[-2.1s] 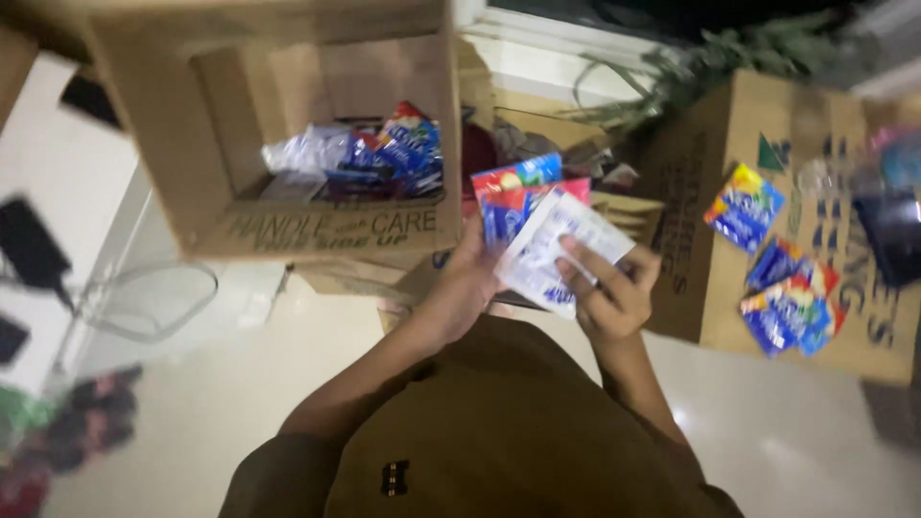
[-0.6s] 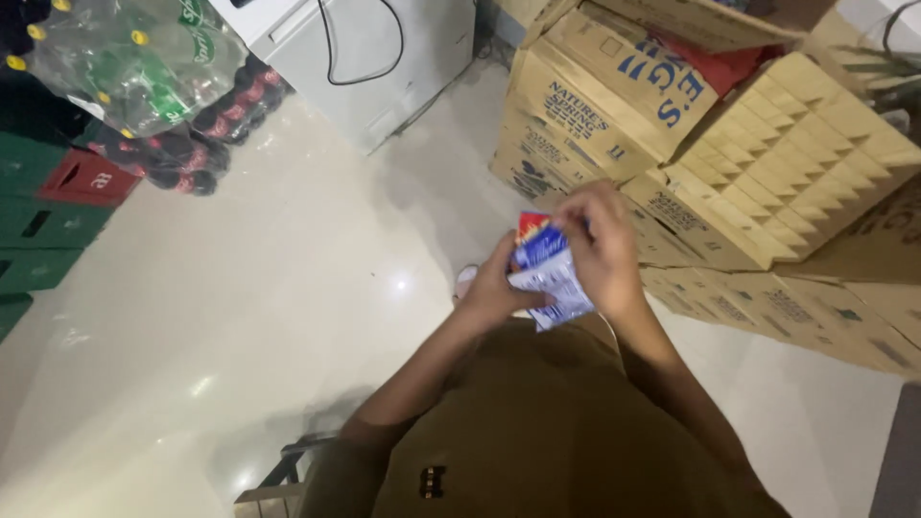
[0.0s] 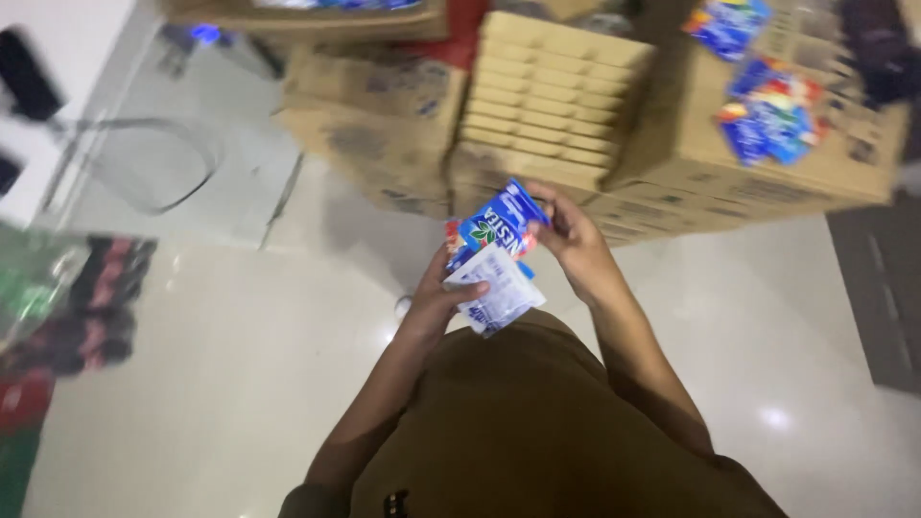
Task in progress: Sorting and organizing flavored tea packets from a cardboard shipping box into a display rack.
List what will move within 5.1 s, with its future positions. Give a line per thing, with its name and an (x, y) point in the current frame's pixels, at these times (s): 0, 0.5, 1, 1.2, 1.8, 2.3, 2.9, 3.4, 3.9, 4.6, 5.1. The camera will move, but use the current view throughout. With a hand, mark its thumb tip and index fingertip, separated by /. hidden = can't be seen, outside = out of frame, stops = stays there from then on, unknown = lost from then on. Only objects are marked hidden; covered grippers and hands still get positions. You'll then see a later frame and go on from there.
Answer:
Nestea cranberry tea packet: (501, 223) (691, 316) (776, 405) (746, 428) outside outside outside outside outside outside (808, 410)
Nestea lemon tea packet: (494, 289) (640, 317) (729, 355) (722, 374) (657, 488) outside outside outside outside (748, 483) (742, 352)
Nestea apple tea packet: hidden (645, 264) (759, 310) (757, 338) (696, 462) outside outside outside outside (787, 472) (774, 313)
left hand: (485, 289)/(466, 238) (643, 319)/(633, 257) (739, 354)/(749, 302) (728, 375)/(749, 333) (664, 491)/(691, 457) outside outside outside outside (756, 501)/(778, 464) (757, 365)/(761, 302)
right hand: (529, 228)/(528, 187) (723, 300)/(693, 297) (782, 413)/(788, 385) (757, 427)/(758, 408) outside outside outside outside outside outside (832, 400)/(826, 388)

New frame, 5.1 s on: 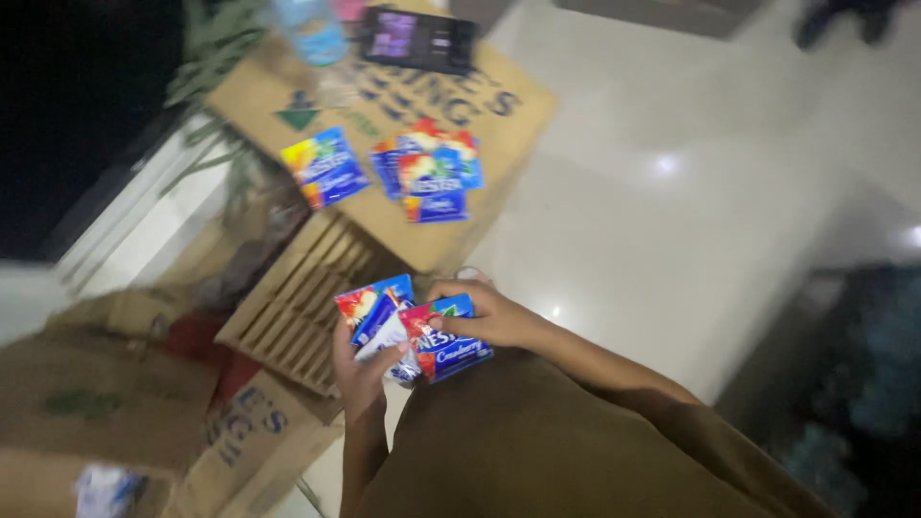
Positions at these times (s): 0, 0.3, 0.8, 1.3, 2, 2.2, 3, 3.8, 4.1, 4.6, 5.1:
Nestea cranberry tea packet: (446, 337) (379, 313) (375, 306) (310, 339) (300, 215) (317, 222) (238, 301) stops
Nestea lemon tea packet: (389, 348) (373, 328) (387, 351) (360, 349) (355, 303) (352, 293) (406, 205) (372, 156) (302, 201) (290, 190) (290, 190)
Nestea apple tea packet: (371, 302) (292, 298) (291, 360) (255, 375) (245, 311) (232, 305) (236, 280) (184, 322) (212, 321) (203, 317) (205, 303)
Nestea lemon tea packet: hidden hidden hidden hidden hidden hidden (258, 296) (211, 333) (239, 338) (224, 361) (185, 361)
Nestea apple tea packet: hidden hidden hidden hidden hidden hidden hidden hidden hidden (281, 374) (244, 406)
left hand: (402, 345)/(362, 302) (343, 336)/(294, 301) (354, 368)/(295, 364) (313, 374)/(266, 376) (297, 324)/(261, 315) (288, 316)/(247, 308) (301, 307)/(248, 288) (248, 329)/(205, 323) (278, 335)/(226, 324) (257, 373)/(203, 335) (212, 376)/(175, 347)
right hand: (434, 326)/(431, 315) (432, 299)/(426, 306) (378, 283)/(370, 277) (355, 311)/(343, 298) (335, 180)/(332, 167) (350, 188)/(344, 177) (315, 242)/(318, 234) (318, 193)/(307, 194) (263, 258)/(229, 253) (231, 312)/(232, 304) (215, 305)/(213, 263)

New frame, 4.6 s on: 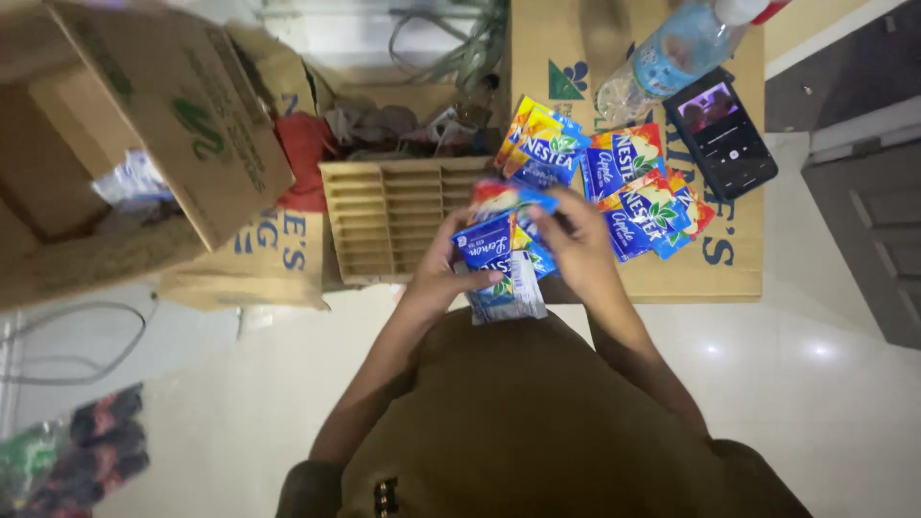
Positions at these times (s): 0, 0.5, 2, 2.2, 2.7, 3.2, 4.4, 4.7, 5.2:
Nestea apple tea packet: (512, 206) (525, 198) (591, 236) (650, 197) (727, 190) (737, 150) (671, 120) stops
Nestea lemon tea packet: (488, 248) (443, 211) (534, 212) (529, 224) (523, 194) (540, 181) (579, 112) (579, 112) hidden
Nestea lemon tea packet: hidden hidden (538, 289) (521, 284) (508, 257) (512, 245) (518, 204) (524, 192) (564, 116)
Nestea apple tea packet: (509, 296) (437, 280) (513, 319) (499, 314) (486, 276) (504, 259) (511, 229) (497, 227) (450, 214)
left hand: (500, 279)/(482, 210) (447, 240)/(438, 192) (535, 235)/(515, 216) (511, 229)/(498, 208) (506, 198)/(495, 175) (523, 188)/(510, 161) (504, 150)/(497, 151) (479, 153)/(485, 161) (456, 112)/(483, 131)
right hand: (524, 219)/(528, 213) (536, 209)/(564, 179) (588, 225)/(581, 221) (644, 198)/(652, 180) (714, 208)/(746, 187) (702, 191)/(760, 156) (587, 152)/(610, 123) (573, 193)/(567, 182) (594, 111)/(612, 80)

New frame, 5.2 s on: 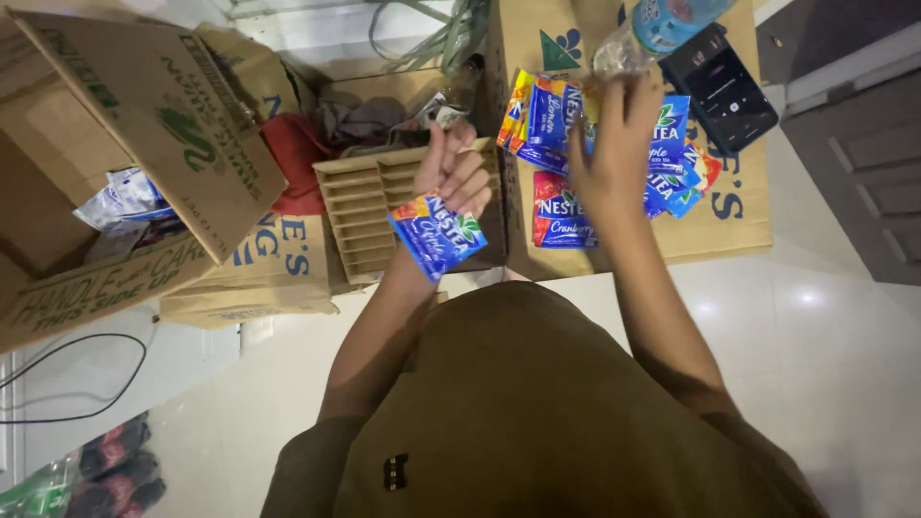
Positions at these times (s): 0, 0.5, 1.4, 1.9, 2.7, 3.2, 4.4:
Nestea lemon tea packet: (547, 121) (579, 73) hidden hidden hidden hidden hidden
Nestea apple tea packet: (436, 235) (624, 128) (742, 145) stops
Nestea apple tea packet: hidden hidden hidden hidden (62, 210) (142, 191) (167, 245)
left hand: (434, 125)/(464, 144) (476, 96)/(474, 88) (563, 121)/(566, 95) (428, 220)/(431, 203) (175, 176)/(177, 164) (228, 209)/(218, 153) (362, 235)/(318, 163)
right hand: (578, 113)/(594, 80) (612, 157)/(619, 137) (619, 123)/(615, 102) (466, 180)/(448, 171) (161, 212)/(133, 212) (177, 193)/(156, 200) (420, 213)/(449, 158)

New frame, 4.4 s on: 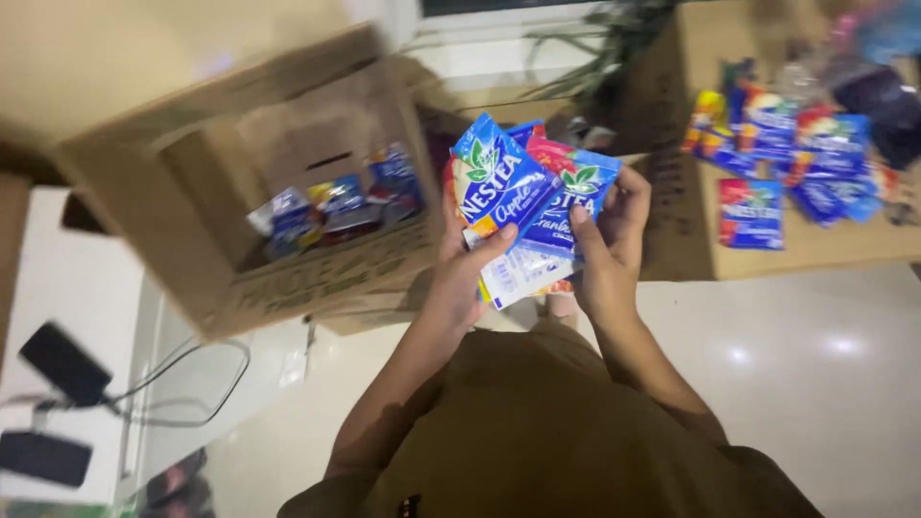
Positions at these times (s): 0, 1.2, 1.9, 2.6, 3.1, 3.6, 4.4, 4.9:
Nestea cranberry tea packet: (571, 199) (812, 261) hidden hidden hidden hidden hidden hidden
Nestea apple tea packet: (494, 180) (787, 253) (893, 243) outside outside hidden hidden hidden
Nestea cranberry tea packet: hidden hidden hidden (892, 238) outside stops
Nestea apple tea packet: hidden hidden hidden hidden (920, 240) outside outside outside
Nestea apple tea packet: hidden hidden hidden hidden hidden hidden (799, 283) (799, 263)
Nestea lemon tea packet: (518, 270) (693, 315) (768, 323) (780, 308) (733, 302) (704, 266) (797, 313) (786, 309)
left hand: (512, 230)/(471, 167) (688, 291)/(640, 235) (783, 299)/(733, 232) (786, 290)/(761, 214) (742, 276)/(736, 251) (705, 243)/(694, 223) (802, 278)/(764, 241) (802, 281)/(764, 233)
right hand: (571, 212)/(603, 166) (824, 263)/(857, 234) (792, 268)/(818, 239) (793, 240)/(805, 220) (827, 255)/(887, 202) outside (840, 302)/(838, 292) (884, 269)/(875, 270)

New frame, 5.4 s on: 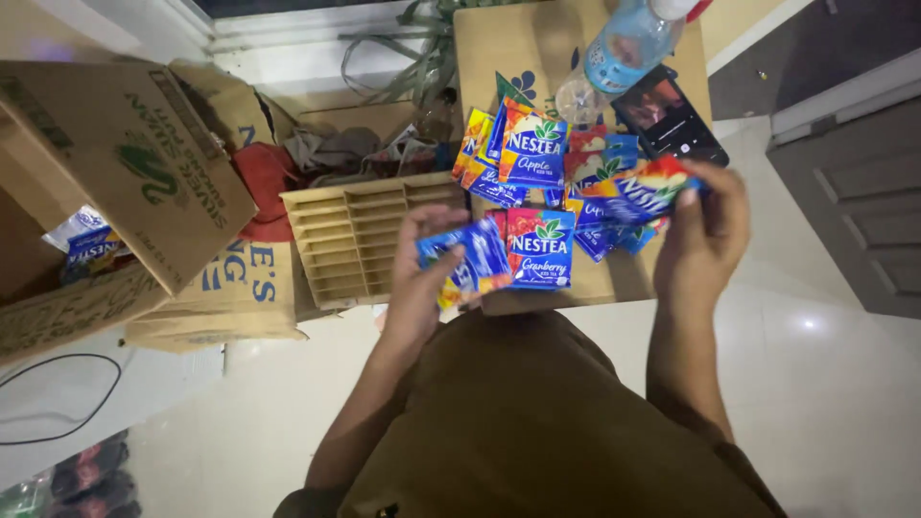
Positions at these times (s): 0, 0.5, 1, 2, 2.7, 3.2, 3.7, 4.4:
Nestea apple tea packet: (648, 191) (607, 152) hidden hidden hidden hidden hidden hidden
Nestea lemon tea packet: (466, 260) (475, 208) (521, 142) hidden hidden hidden hidden hidden
bunch of Nestea tea packets: hidden hidden hidden hidden (116, 324) (219, 245) (246, 253) (166, 335)
left hand: (466, 248)/(451, 210) (453, 178)/(446, 149) (491, 175)/(482, 140) (362, 185)/(328, 125) (1, 392)/outside (207, 374)/(198, 352) (227, 370)/(223, 356) (107, 392)/(85, 376)
right hand: (679, 194)/(691, 173) (582, 149)/(588, 126) (552, 169)/(553, 138) (481, 134)/(479, 97) (157, 277)/(149, 263) (197, 260)/(178, 215) (223, 293)/(203, 274) (154, 354)/(151, 327)

